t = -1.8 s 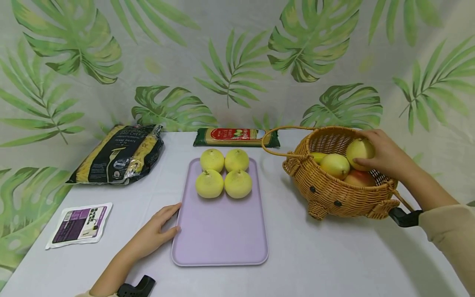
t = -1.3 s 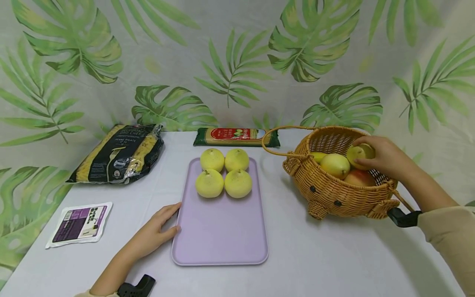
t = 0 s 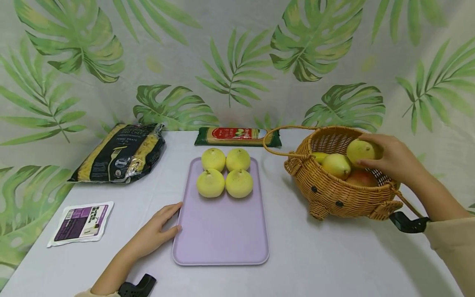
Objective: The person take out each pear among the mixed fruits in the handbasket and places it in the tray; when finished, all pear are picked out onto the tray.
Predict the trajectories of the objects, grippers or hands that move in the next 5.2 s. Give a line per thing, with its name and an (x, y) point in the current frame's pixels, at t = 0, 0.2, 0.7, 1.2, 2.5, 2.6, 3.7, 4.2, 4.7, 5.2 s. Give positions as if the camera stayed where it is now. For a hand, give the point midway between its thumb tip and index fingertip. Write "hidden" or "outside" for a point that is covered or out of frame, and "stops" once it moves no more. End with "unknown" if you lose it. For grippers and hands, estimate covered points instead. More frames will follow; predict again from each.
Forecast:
round yellow pear: (361, 153) (361, 149) (325, 159) (243, 206) (214, 212) stops
right hand: (358, 151) (357, 149) (321, 160) (241, 200) (214, 209) (214, 208) (349, 154) (358, 146) (346, 154) (343, 161)

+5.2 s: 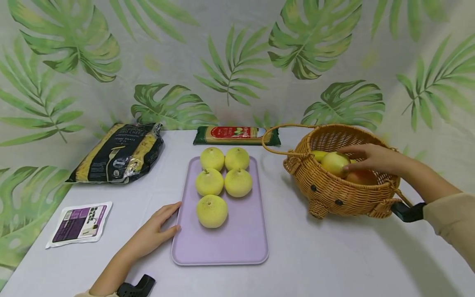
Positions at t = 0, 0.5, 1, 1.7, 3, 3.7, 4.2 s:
yellow pear with a stem: (335, 166) (336, 166) (337, 166) (336, 166) (344, 138) (266, 205) (243, 211)
right hand: (342, 159) (341, 161) (338, 153) (333, 156) (350, 130) (267, 197) (243, 204)

